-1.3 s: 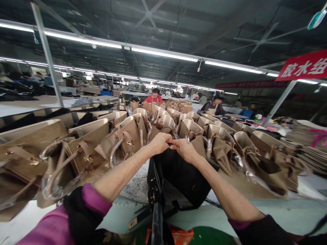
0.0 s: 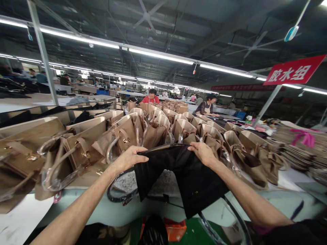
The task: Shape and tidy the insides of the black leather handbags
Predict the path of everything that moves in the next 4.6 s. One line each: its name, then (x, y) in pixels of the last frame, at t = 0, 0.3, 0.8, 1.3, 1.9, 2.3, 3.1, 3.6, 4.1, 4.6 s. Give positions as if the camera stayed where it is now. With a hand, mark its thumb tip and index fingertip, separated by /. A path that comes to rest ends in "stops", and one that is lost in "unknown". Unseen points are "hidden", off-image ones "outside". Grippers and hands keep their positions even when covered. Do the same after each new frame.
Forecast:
left hand: (149, 161)/(152, 158) (152, 163)/(154, 161) (153, 164)/(155, 160) (150, 154)/(153, 158) (151, 156)/(155, 156) (152, 157)/(152, 163) (153, 157)/(151, 166) (156, 154)/(157, 155) (162, 147)/(163, 147) (163, 144)/(171, 143)
right hand: (190, 147)/(192, 150) (179, 152)/(173, 144) (168, 150)/(167, 150) (171, 147)/(171, 152) (171, 146)/(170, 150) (167, 145)/(169, 148) (170, 143)/(164, 140) (169, 143)/(166, 145) (174, 145)/(172, 136) (178, 147)/(178, 146)

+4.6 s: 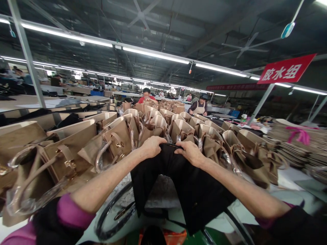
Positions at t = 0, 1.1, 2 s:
left hand: (159, 149)/(168, 147) (168, 148)/(169, 149) (171, 145)/(170, 147)

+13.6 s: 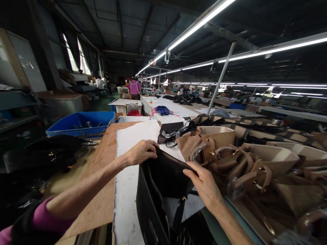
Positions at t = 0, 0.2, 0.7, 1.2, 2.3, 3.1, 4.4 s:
black leather handbag: (161, 194) (161, 191) (160, 190) (159, 187) (160, 191) (159, 187) (179, 207)
left hand: (157, 156)/(156, 160) (157, 155)/(156, 156) (154, 150)/(154, 151) (155, 149)/(155, 150) (157, 149)/(159, 149) (156, 148)/(159, 149) (196, 166)/(198, 166)
right hand: (186, 169)/(183, 167) (186, 165)/(185, 169) (184, 165)/(183, 165) (185, 164)/(183, 167) (180, 160)/(180, 169) (166, 151)/(168, 156) (193, 174)/(198, 174)

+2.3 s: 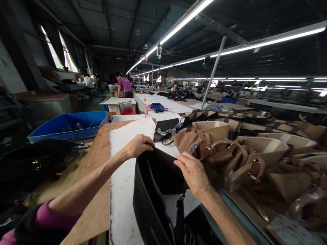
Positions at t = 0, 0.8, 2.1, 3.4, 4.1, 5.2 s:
black leather handbag: (157, 194) (157, 190) (178, 210) (143, 186) (143, 188) (146, 187)
left hand: (153, 149)/(155, 150) (152, 148)/(155, 149) (194, 164)/(196, 164) (123, 181)/(129, 168) (125, 168)/(128, 172) (131, 167)/(133, 172)
right hand: (177, 160)/(178, 168) (162, 151)/(164, 156) (192, 174)/(197, 173) (159, 167)/(149, 155) (152, 161)/(155, 168) (157, 159)/(158, 165)

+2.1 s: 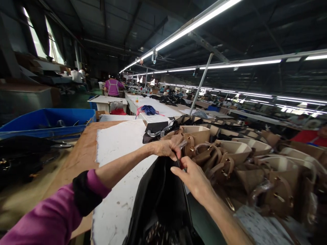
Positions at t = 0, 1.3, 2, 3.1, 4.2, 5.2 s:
black leather handbag: (161, 201) (131, 180) (130, 182) (133, 181) (138, 181) (140, 182)
left hand: (177, 162)/(179, 161) (111, 176)/(118, 165) (115, 163)/(117, 168) (120, 163)/(122, 168) (138, 157)/(136, 162) (149, 157)/(147, 157)
right hand: (175, 169)/(179, 169) (147, 163)/(139, 152) (141, 158)/(143, 164) (146, 157)/(146, 162) (159, 162)/(157, 152) (161, 156)/(163, 159)

